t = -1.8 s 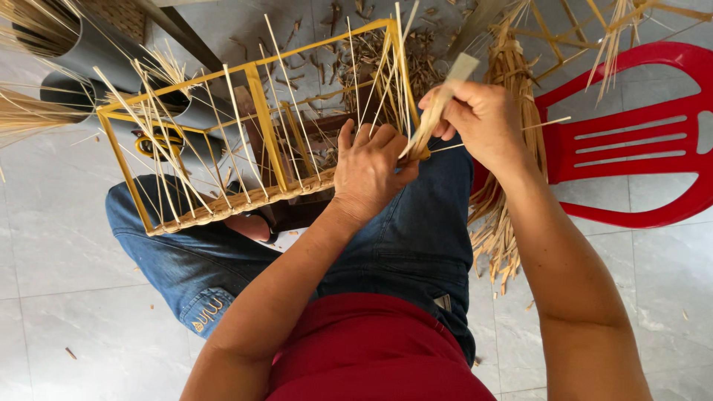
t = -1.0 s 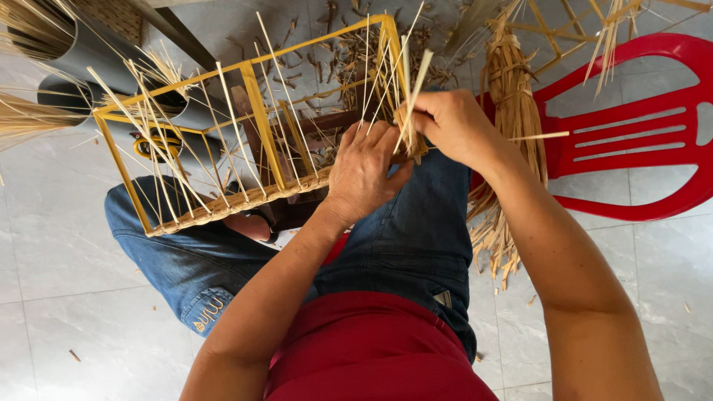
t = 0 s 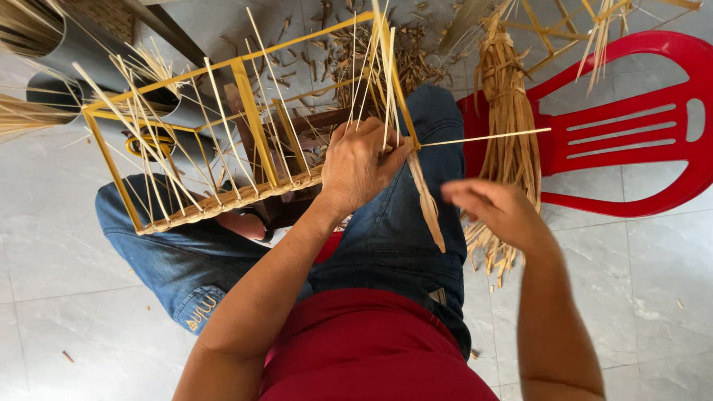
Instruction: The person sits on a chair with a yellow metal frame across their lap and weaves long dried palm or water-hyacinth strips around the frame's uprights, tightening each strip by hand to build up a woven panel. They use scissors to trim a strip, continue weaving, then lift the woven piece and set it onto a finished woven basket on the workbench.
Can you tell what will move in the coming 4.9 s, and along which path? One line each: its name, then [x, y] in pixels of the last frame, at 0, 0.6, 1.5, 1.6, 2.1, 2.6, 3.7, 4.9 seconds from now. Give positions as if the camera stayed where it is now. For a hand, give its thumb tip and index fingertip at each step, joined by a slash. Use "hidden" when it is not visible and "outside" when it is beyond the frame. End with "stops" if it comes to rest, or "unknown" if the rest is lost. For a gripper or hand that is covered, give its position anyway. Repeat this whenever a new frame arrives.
dried water-hyacinth weaving strip: [426, 200] [443, 149] [398, 98] [408, 89] [467, 181] [435, 203] [430, 182] [408, 167]
left hand: [406, 147]/[393, 149] [410, 161]/[404, 143] [402, 144]/[396, 135] [403, 148]/[397, 139] [402, 164]/[401, 146] [396, 161]/[394, 150] [392, 165]/[392, 155] [391, 151]/[395, 149]
right hand: [450, 201]/[443, 196] [460, 153]/[444, 168] [414, 125]/[403, 108] [423, 129]/[415, 115] [444, 170]/[448, 171] [422, 191]/[417, 188] [427, 196]/[434, 187] [411, 177]/[418, 176]

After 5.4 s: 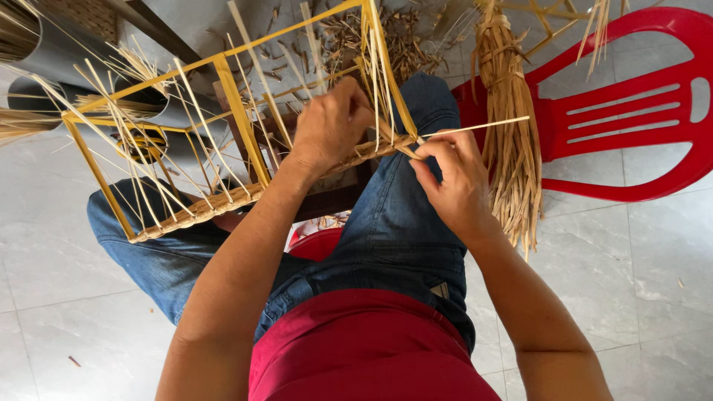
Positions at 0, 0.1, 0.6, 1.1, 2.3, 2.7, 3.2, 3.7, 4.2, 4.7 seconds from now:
dried water-hyacinth weaving strip: [388, 134] [368, 118] [344, 113] [366, 105] [375, 131] [371, 134] [371, 156] [370, 171] [350, 176] [391, 172]
left hand: [357, 105]/[354, 106] [339, 93]/[334, 95] [318, 90]/[303, 86] [370, 168]/[361, 143] [372, 152]/[363, 149] [373, 156]/[362, 142] [379, 166]/[362, 165] [357, 187]/[352, 191] [321, 197]/[317, 204] [345, 186]/[332, 156]
right hand: [414, 161]/[425, 153] [416, 155]/[424, 147] [382, 122]/[372, 107] [383, 93]/[377, 90] [395, 116]/[385, 120] [391, 128]/[389, 136] [390, 142]/[382, 146] [395, 143]/[380, 138] [420, 111]/[417, 107] [391, 185]/[397, 181]

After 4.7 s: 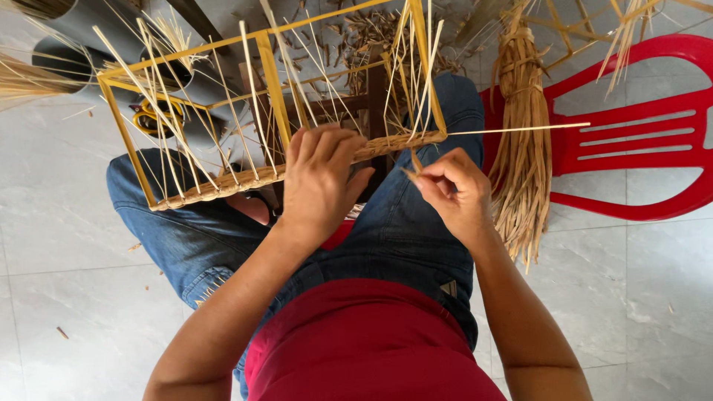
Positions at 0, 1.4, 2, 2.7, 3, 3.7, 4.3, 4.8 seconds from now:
dried water-hyacinth weaving strip: [416, 165] [394, 154] [375, 124] [396, 126] [386, 132] [379, 139] [373, 146] [374, 156]
left hand: [372, 174]/[364, 142] [383, 124]/[376, 122] [359, 103]/[356, 100] [345, 153]/[331, 128] [371, 163]/[357, 139] [371, 151]/[353, 145] [365, 165]/[366, 160] [377, 161]/[368, 158]
right hand: [414, 178]/[421, 174] [394, 165]/[402, 155] [426, 117]/[420, 106] [376, 105]/[373, 101] [389, 129]/[385, 128] [385, 140]/[380, 134] [380, 142]/[370, 137] [379, 147]/[368, 136]

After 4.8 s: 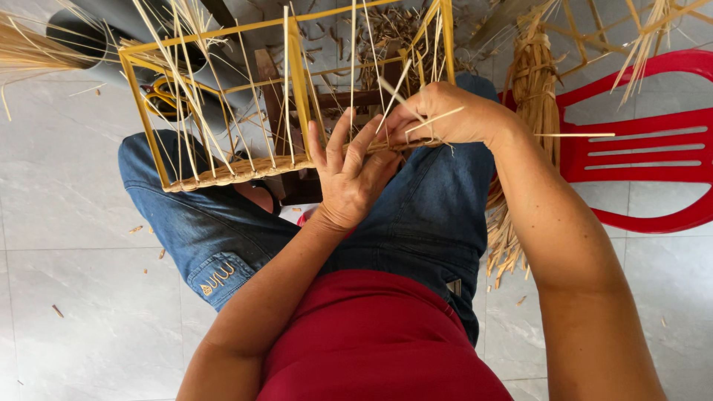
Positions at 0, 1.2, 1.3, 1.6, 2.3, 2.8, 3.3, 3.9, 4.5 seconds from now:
dried water-hyacinth weaving strip: [392, 150] [381, 165] [385, 162] [383, 157] [374, 150] hidden hidden hidden hidden
left hand: [395, 155]/[387, 152] [354, 164]/[337, 132] [357, 164]/[344, 132] [365, 156]/[358, 147] [359, 144]/[370, 141] [357, 143]/[347, 141] [379, 161]/[363, 139] [394, 95]/[386, 72] [377, 95]/[377, 71]
right hand: [398, 141]/[387, 130] [387, 166]/[391, 159] [391, 165]/[397, 162] [391, 162]/[400, 165] [379, 153]/[391, 157] [441, 150]/[449, 140] [418, 147]/[425, 131] [434, 92]/[443, 68] [438, 97]/[438, 66]

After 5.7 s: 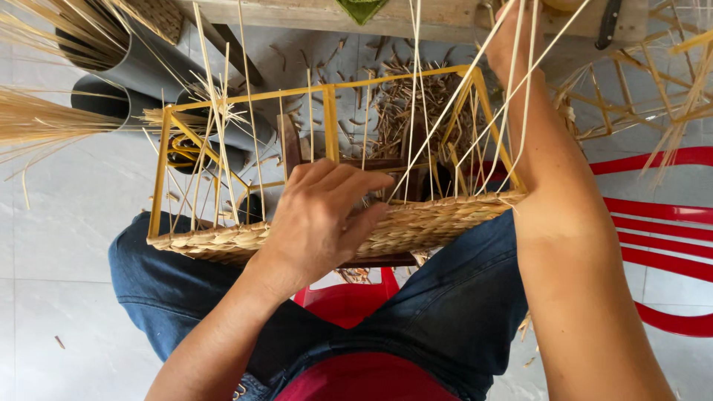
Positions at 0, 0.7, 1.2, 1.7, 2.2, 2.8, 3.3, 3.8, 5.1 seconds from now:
yellow metal basket frame with woven panel: [332, 178] [332, 199] [330, 200] [328, 211] [339, 211] [338, 231] [343, 209] [329, 228] [332, 187]
large metal scissors: [490, 13] [560, 279] [506, 243] [500, 246] [528, 262] [529, 265] [532, 267] [547, 268] [565, 212]
left hand: [381, 211]/[381, 184] [391, 192]/[382, 194] [396, 192]/[387, 191] [390, 182]/[383, 174] [366, 234]/[356, 203] [297, 222]/[288, 207] [312, 224]/[290, 200] [132, 217]/[122, 201] [190, 164]/[154, 127]
right hand: [478, 13]/outside [590, 320]/[571, 248] [537, 277]/[521, 216] [537, 271]/[516, 217] [509, 284]/[524, 239] [516, 284]/[521, 237] [524, 287]/[522, 241] [548, 289]/[534, 238] [542, 206]/[583, 172]

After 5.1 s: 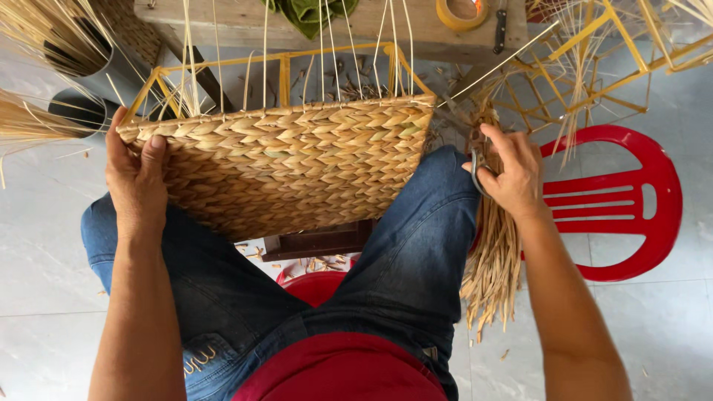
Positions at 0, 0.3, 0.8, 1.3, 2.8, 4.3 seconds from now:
yellow metal basket frame with woven panel: [284, 145] [285, 139] [282, 135] [282, 134] [296, 133] [302, 103]
large metal scissors: [477, 156] [466, 124] [461, 120] [529, 138] outside hidden
left hand: [156, 132]/[124, 102] [156, 134]/[124, 106] [154, 137]/[122, 111] [153, 137]/[124, 115] [134, 147]/[172, 152] [91, 111]/[133, 116]
right hand: [465, 164]/[485, 125] [470, 147]/[473, 112] [474, 136]/[467, 107] [508, 128]/[538, 99] [480, 27]/[477, 21] [461, 120]/[455, 97]

